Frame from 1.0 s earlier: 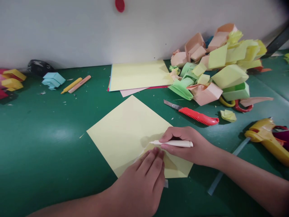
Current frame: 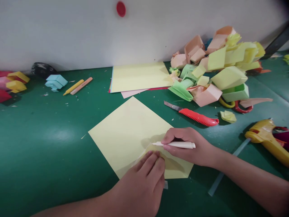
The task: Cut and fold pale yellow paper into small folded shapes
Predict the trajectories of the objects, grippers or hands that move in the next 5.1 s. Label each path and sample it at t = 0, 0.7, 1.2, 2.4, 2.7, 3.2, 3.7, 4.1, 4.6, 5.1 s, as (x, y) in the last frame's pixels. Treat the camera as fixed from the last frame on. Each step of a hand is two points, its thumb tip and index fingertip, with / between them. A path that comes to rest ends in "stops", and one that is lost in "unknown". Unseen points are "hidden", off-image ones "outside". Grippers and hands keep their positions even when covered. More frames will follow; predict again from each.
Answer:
pale yellow paper sheet with folded corner: (137, 139) (137, 139) (137, 138) (137, 138) (136, 137) (136, 138) (132, 134) (130, 131) stops
white pen: (175, 145) (177, 145) (181, 147) (189, 150) (192, 151) (197, 155) (193, 149) (179, 142) (182, 142) (187, 143)
translucent pen cap: (166, 185) (166, 185) (166, 184) (165, 184) (165, 184) (165, 184) (160, 174) (159, 169) stops
left hand: (166, 186)/(168, 169) (166, 185)/(167, 174) (165, 183)/(166, 172) (164, 180)/(166, 169) (163, 180)/(166, 170) (164, 180)/(166, 170) (158, 171)/(162, 160) (154, 166)/(160, 157) stops
right hand: (164, 147)/(166, 148) (167, 149)/(170, 150) (170, 151)/(173, 152) (177, 159)/(184, 158) (180, 161)/(186, 161) (186, 165)/(192, 165) (181, 158)/(184, 156) (168, 147)/(170, 144) (171, 149)/(174, 149) (177, 150)/(182, 150)

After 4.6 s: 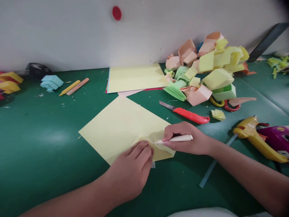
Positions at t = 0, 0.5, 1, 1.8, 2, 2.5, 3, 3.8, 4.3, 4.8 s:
white pen: (175, 139) (180, 140) (185, 140) (188, 141) (189, 141) (175, 131) (169, 131) (168, 134) (175, 136) (183, 139)
right hand: (165, 145)/(168, 146) (170, 147)/(175, 147) (175, 148)/(181, 148) (181, 151)/(186, 149) (181, 152)/(187, 150) (165, 136)/(168, 135) (160, 137)/(162, 134) (160, 141)/(160, 138) (165, 144)/(169, 143) (175, 149)/(180, 149)

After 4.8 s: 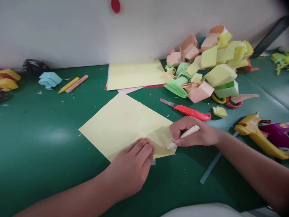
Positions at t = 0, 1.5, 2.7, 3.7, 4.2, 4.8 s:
white pen: (184, 136) (177, 133) (168, 128) (164, 127) (163, 126) (167, 124)
right hand: (176, 146)/(181, 146) (171, 141)/(170, 138) (159, 135)/(159, 132) (155, 134)/(159, 132) (155, 133)/(158, 131) (158, 130)/(160, 128)

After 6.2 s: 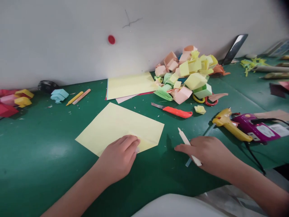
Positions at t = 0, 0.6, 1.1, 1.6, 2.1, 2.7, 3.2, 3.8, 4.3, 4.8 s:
pale yellow paper sheet with folded corner: (118, 128) (118, 129) (118, 129) (118, 129) (118, 129) (119, 130) (128, 131) (129, 132) stops
white pen: (189, 146) (151, 150) (143, 159) (144, 159) (144, 149) (148, 121) (153, 118) (154, 120) (154, 120) (162, 109)
translucent pen cap: (137, 150) (123, 143) (128, 153) (133, 160) (134, 146) hidden hidden hidden hidden hidden
left hand: (135, 149)/(142, 143) (122, 143)/(123, 152) (125, 154)/(125, 160) (130, 162)/(129, 168) (129, 151)/(133, 149) (129, 150)/(130, 146) (130, 154)/(134, 151) (123, 157)/(126, 138) stops
right hand: (194, 152)/(178, 151) (159, 171)/(177, 163) (155, 178)/(168, 165) (157, 184)/(171, 162) (151, 165)/(165, 160) (146, 135)/(141, 126) (149, 136)/(145, 121) (152, 147)/(145, 121) (153, 146)/(144, 122) (159, 122)/(155, 119)

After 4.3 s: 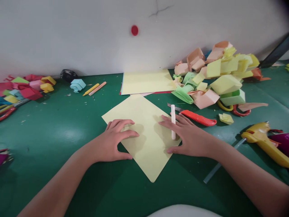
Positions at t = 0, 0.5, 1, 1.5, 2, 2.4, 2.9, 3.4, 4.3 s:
pale yellow paper sheet with folded corner: (143, 131) (144, 130) (144, 130) (144, 129) (142, 125) (142, 124) (141, 122) (141, 122) (137, 129)
white pen: (173, 122) (186, 111) (189, 114) (190, 117) (182, 123) (181, 120) (183, 120) stops
red utility knife: (193, 116) (193, 116) (193, 116) (193, 116) (193, 116) (193, 116) (190, 114) (198, 110) (179, 135)
left hand: (132, 156)/(138, 137) (132, 155)/(138, 138) (132, 155)/(138, 138) (132, 156)/(138, 138) (134, 154)/(139, 127) (134, 153)/(139, 125) (134, 144)/(138, 124) (143, 149)/(152, 143) (152, 161)/(159, 151)
right hand: (167, 150)/(159, 122) (178, 126)/(172, 121) (182, 126)/(180, 123) (186, 129)/(180, 122) (187, 130)/(176, 124) (186, 129)/(176, 124) (198, 119)/(188, 112) (199, 115)/(192, 103) (186, 139)/(172, 132)

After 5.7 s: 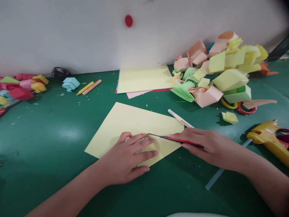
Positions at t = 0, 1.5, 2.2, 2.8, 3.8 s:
red utility knife: (178, 140) (179, 157) (186, 156) (190, 155) (187, 138)
left hand: (148, 166)/(157, 154) (147, 167)/(158, 160) (142, 170)/(153, 169) (145, 159)/(150, 151) (145, 165)/(153, 148)
right hand: (186, 145)/(169, 137) (194, 158)/(173, 153) unknown

